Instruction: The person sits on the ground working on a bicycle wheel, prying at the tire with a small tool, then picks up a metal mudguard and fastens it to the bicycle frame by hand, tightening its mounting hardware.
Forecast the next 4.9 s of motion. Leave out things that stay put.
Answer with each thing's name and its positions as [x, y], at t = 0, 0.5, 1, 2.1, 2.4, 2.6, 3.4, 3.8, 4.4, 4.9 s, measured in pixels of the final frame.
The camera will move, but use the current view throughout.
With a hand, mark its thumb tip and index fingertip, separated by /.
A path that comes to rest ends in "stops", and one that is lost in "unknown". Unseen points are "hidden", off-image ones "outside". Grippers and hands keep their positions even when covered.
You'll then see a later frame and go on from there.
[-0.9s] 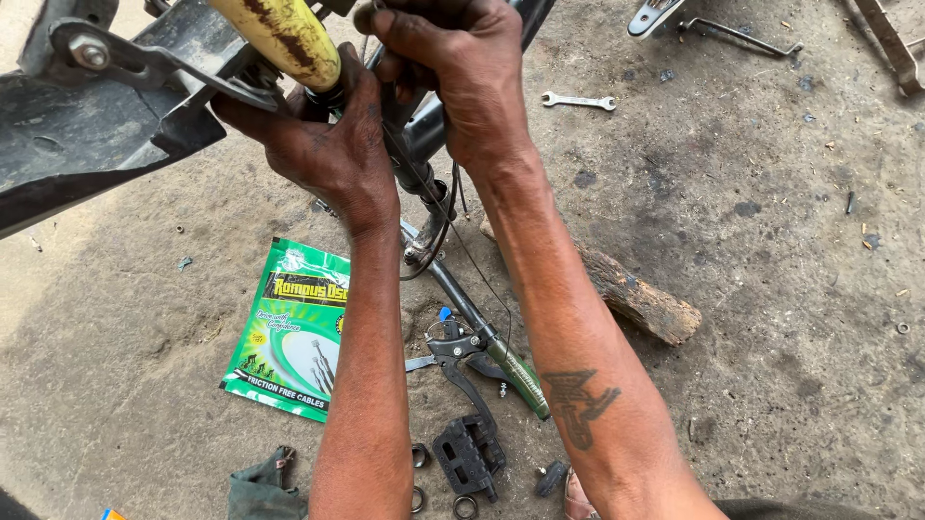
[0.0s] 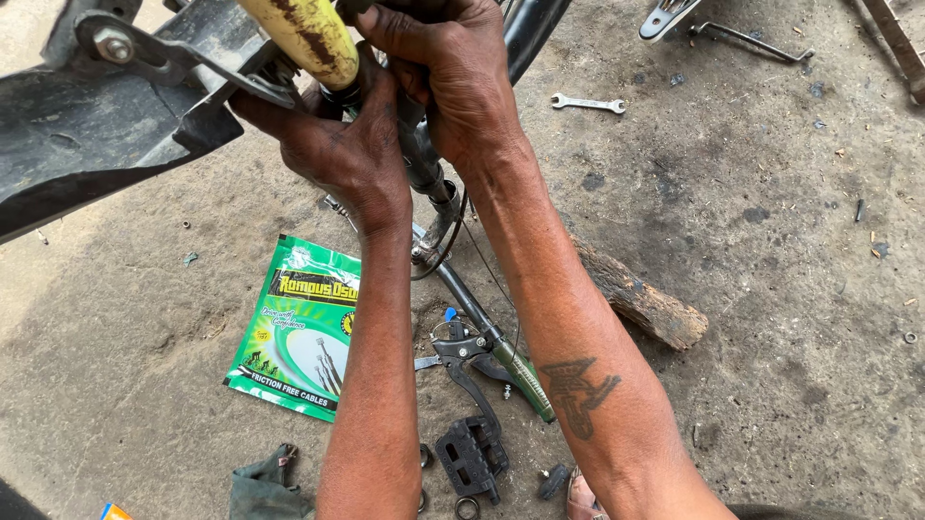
black bicycle mudguard: [137, 101] [147, 97] [170, 93] [189, 77] [192, 70] [221, 77] [235, 47] [233, 49] [246, 40] [240, 51]
left hand: [373, 62]/[238, 71] [389, 62]/[240, 65] [403, 63]/[266, 62] [293, 103]/[281, 69] [293, 96]/[266, 75] [299, 94]/[276, 74] [292, 93]/[280, 85] [290, 84]/[283, 73] [293, 89]/[278, 74] [281, 86]/[276, 67]
right hand: [368, 16]/[368, 16] [377, 12]/[379, 31] [395, 4]/[399, 13] [397, 6]/[390, 4] [390, 1]/outside outside [402, 7]/outside [397, 9]/outside [388, 17]/outside [419, 18]/outside

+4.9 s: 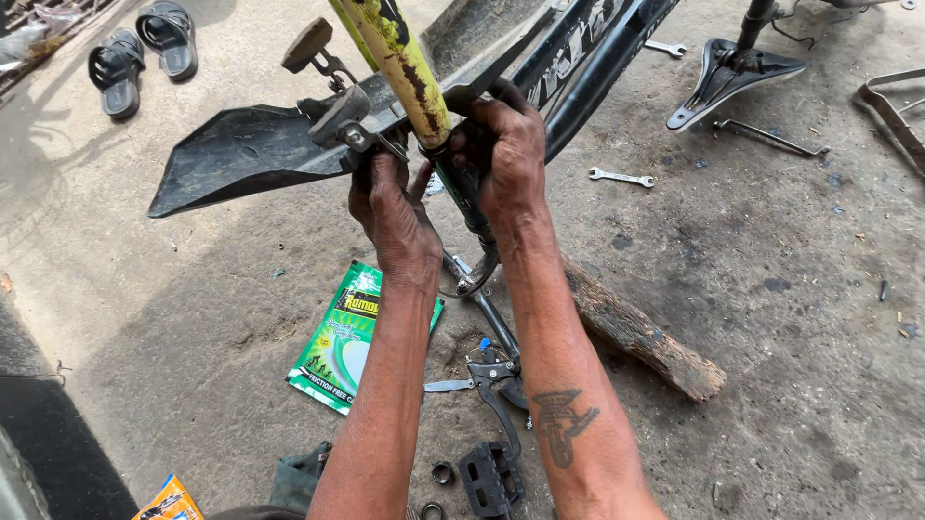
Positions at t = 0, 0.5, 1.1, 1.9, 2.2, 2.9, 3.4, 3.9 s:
left hand: [384, 152]/[382, 139] [389, 151]/[380, 133] [394, 149]/[390, 132] [400, 151]/[402, 138] [391, 154]/[397, 134] [371, 145]/[388, 125] [380, 138]/[398, 127] [385, 135]/[399, 126]
right hand: [489, 113]/[488, 78] [491, 117]/[491, 87] [504, 104]/[491, 87] [519, 37]/[490, 72] [513, 67]/[495, 58] [468, 92]/[471, 58] [481, 104]/[489, 64] [516, 48]/[556, 14]

